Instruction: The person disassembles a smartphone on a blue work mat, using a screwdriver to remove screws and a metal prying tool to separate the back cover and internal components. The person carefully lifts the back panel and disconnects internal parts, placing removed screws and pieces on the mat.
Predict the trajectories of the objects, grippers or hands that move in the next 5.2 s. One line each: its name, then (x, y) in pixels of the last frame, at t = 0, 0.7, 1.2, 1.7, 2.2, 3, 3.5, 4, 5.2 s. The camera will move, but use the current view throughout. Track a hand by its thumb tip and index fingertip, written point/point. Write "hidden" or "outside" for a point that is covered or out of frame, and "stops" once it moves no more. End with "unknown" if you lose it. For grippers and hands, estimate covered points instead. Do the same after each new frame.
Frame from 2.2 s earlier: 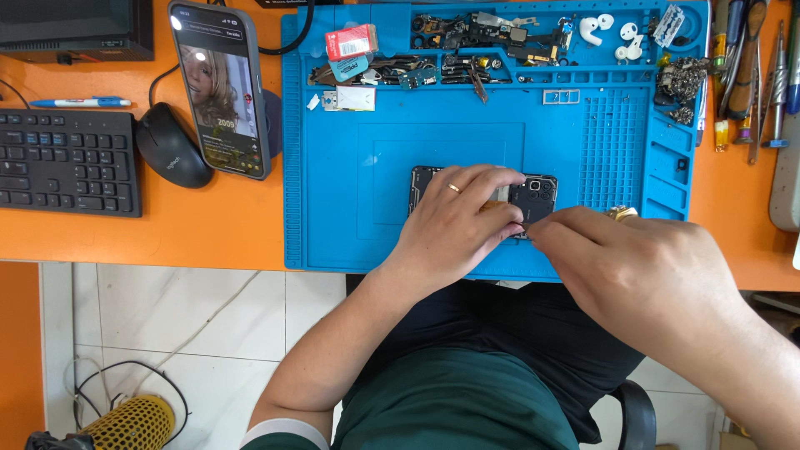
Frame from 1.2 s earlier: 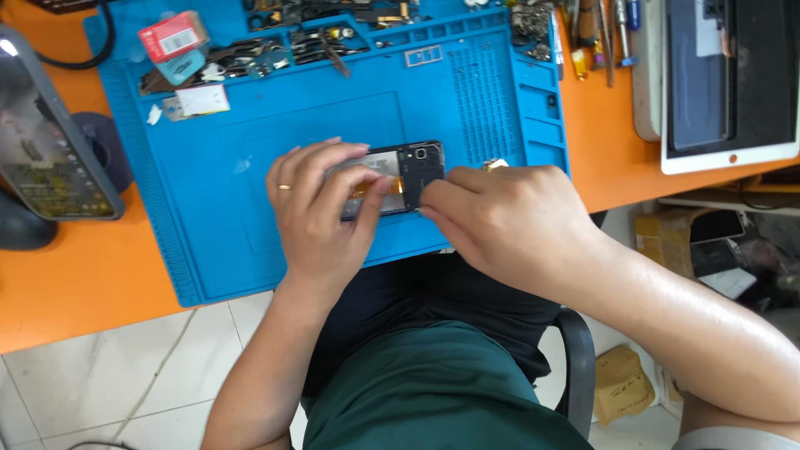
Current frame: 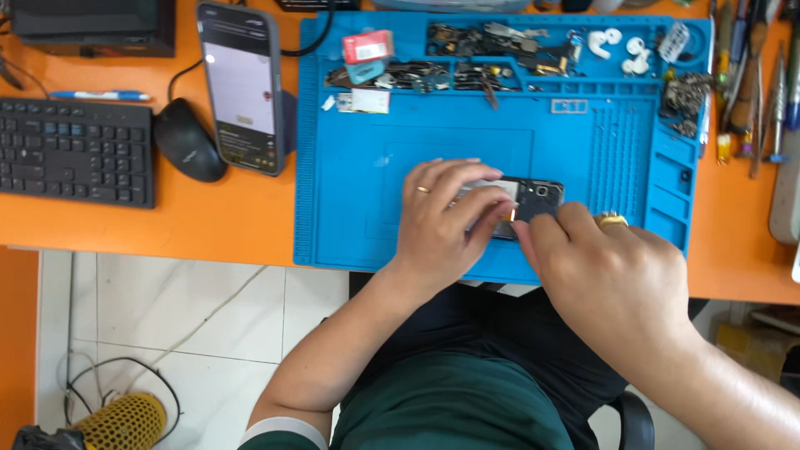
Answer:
yellow-handled precision screwdriver: hidden hidden hidden hidden hidden hidden (536, 240) hidden (650, 231)
left hand: (513, 202)/(505, 197) (507, 205)/(503, 199) (511, 207)/(506, 201) (509, 206)/(506, 199) (508, 206)/(505, 198) (500, 215)/(496, 209) (507, 226)/(501, 223) (514, 238)/(507, 233) (525, 224)/(526, 212)
right hand: (514, 226)/(562, 260) (524, 234)/(565, 259) (527, 241)/(586, 258) (519, 241)/(581, 270) (530, 247)/(556, 255) (534, 258)/(530, 231) (550, 254)/(544, 241) (542, 251)/(533, 225) (637, 218)/(641, 219)

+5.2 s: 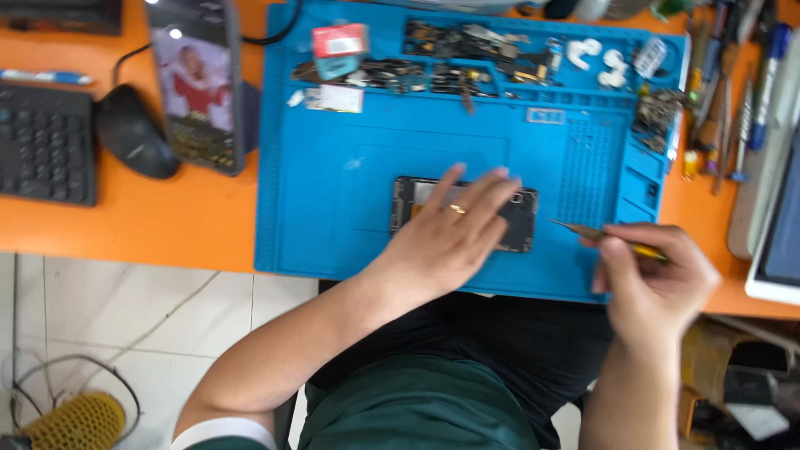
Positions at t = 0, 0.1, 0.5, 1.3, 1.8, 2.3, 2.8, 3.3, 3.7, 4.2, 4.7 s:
yellow-handled precision screwdriver: (619, 243) (609, 239) (553, 278) (558, 260) (609, 254) (590, 231) (579, 221) hidden hidden hidden (545, 220)
left hand: (498, 233)/(499, 221) (500, 230)/(507, 207) (492, 232)/(485, 228) (411, 190)/(428, 173) (420, 329)/(415, 261) (326, 310)/(312, 240) (348, 303)/(326, 226) unknown
right hand: (607, 230)/(611, 230) (603, 232)/(605, 231) (536, 282)/(533, 283) (547, 265)/(546, 255) (581, 243)/(592, 237) (566, 222)/(571, 218) (556, 219)/(551, 203) (577, 222)/(573, 230) (547, 213)/(587, 237) (577, 229)/(556, 219) (540, 230)/(565, 206)

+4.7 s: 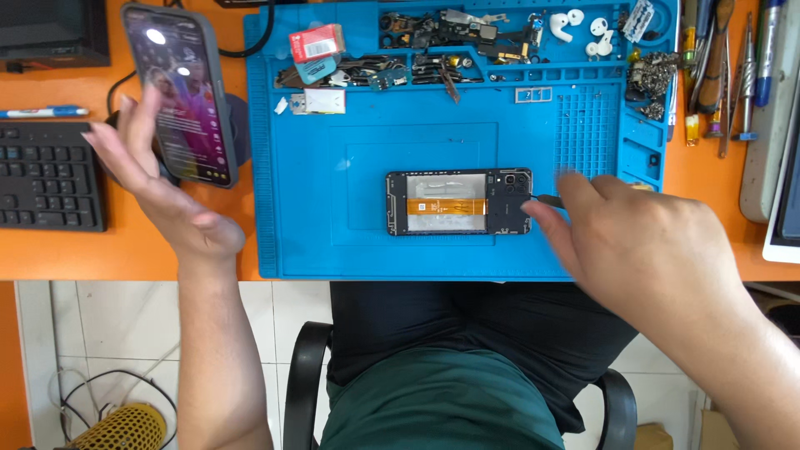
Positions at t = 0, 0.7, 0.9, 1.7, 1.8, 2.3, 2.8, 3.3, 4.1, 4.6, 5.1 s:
yellow-handled precision screwdriver: (550, 201) hidden hidden (559, 207) (569, 214) (630, 217) (646, 219) (653, 217) (635, 228) (612, 264) (513, 279)
left hand: (198, 223)/(88, 136) (177, 174)/(67, 131) (175, 174)/(66, 134) (194, 188)/(184, 166) (288, 176)/(302, 162) (525, 192)/(523, 181) (542, 177)/(555, 159) (548, 168)/(540, 160) (525, 190)/(513, 179) (540, 190)/(537, 174) (545, 189)/(540, 180)
right hand: (546, 212)/(570, 186) (556, 216)/(547, 179) (555, 219)/(546, 184) (579, 219)/(563, 212) (588, 224)/(577, 219) (640, 205)/(642, 210) (652, 215)/(655, 217) (662, 208)/(661, 216) (630, 212)/(648, 194) (585, 265)/(604, 247) (500, 286)/(497, 276)

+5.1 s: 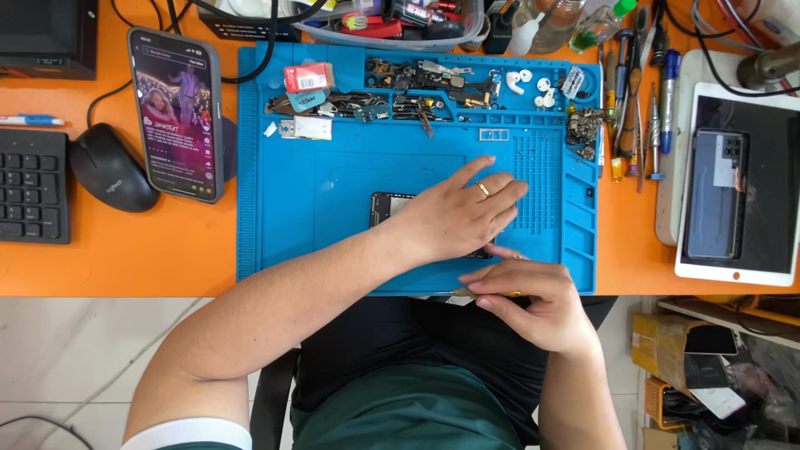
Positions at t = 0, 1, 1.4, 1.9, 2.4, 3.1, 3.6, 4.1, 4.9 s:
yellow-handled precision screwdriver: (488, 292) (493, 282) (493, 281) (492, 283) (488, 284) (494, 281) (622, 238) (579, 219) (549, 219)
left hand: (512, 216)/(507, 208) (473, 147)/(466, 152) (474, 174)/(469, 169) (473, 184)/(465, 175) (459, 170)/(449, 165) (440, 154)/(433, 142) (448, 107)/(439, 108) (434, 157)/(432, 102) (455, 147)/(455, 114)
right hand: (476, 299)/(474, 291) (480, 291)/(476, 282) (480, 293)/(475, 283) (478, 293)/(476, 284) (476, 293)/(473, 284) (481, 290)/(476, 280) (601, 230)/(617, 231) (552, 212)/(551, 201) (539, 212)/(542, 211)

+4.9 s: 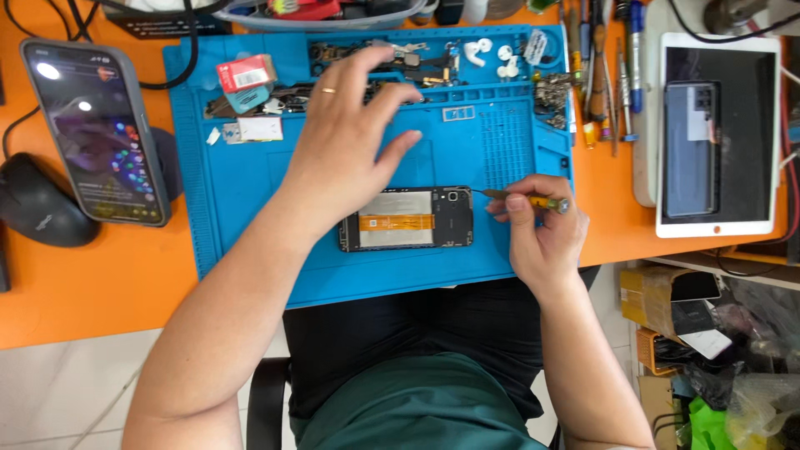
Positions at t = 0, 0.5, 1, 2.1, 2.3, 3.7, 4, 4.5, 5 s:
opened black smartphone: (406, 219) (406, 219) (406, 219) (406, 219) (420, 246) (413, 235) stops
yellow-handled precision screwdriver: (525, 199) (508, 193) (508, 189) (480, 188) (493, 182) (480, 200) (482, 200) (485, 201) (497, 210)
left hand: (416, 134)/(411, 98) (392, 115)/(397, 89) (418, 166)/(403, 106) (446, 174)/(441, 157) (457, 197)/(444, 175) (454, 230)/(450, 199) (435, 201)/(445, 190) (443, 203)/(463, 193) (452, 193)/(463, 196)
right hand: (514, 193)/(517, 191) (480, 197)/(493, 189) (486, 196)/(489, 158) (509, 188)/(502, 195) (481, 189)/(518, 184) (488, 215)/(488, 179) (496, 210)/(475, 186) (512, 209)/(499, 206) (509, 211)/(507, 212)

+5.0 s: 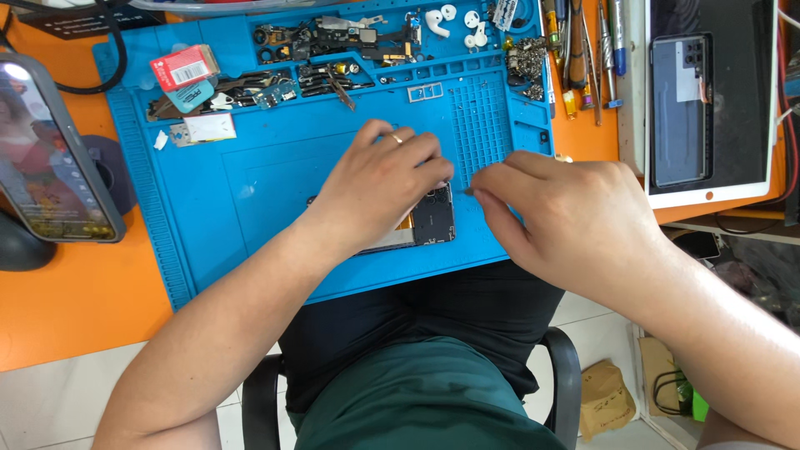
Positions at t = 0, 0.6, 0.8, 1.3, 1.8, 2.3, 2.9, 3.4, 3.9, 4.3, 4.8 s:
opened black smartphone: (388, 219) (382, 220) (384, 220) (384, 220) (384, 220) (379, 220) (385, 218) (376, 216) (375, 217) (376, 216) (375, 208)
yellow-handled precision screwdriver: (471, 191) (463, 238) (461, 238) (457, 239) (462, 240) (467, 242) (488, 241) (559, 207) (565, 194) (544, 179) (534, 175)
left hand: (428, 174)/(439, 176) (444, 159)/(442, 164) (408, 141)/(418, 144) (342, 130)/(340, 132) (411, 166)/(407, 156) (445, 252)/(455, 238) (454, 224)/(453, 228) (458, 214)/(451, 219) (462, 215)/(453, 223) (461, 215)/(453, 226) (458, 214)/(450, 217)
right hand: (483, 192)/(483, 192) (475, 241)/(481, 241) (476, 248)/(481, 253) (462, 248)/(515, 256) (502, 259)/(484, 242) (493, 266)/(481, 244) (508, 257)/(504, 245) (547, 205)/(552, 200) (557, 186)/(566, 187) (537, 173)/(546, 174) (527, 169)/(526, 170)

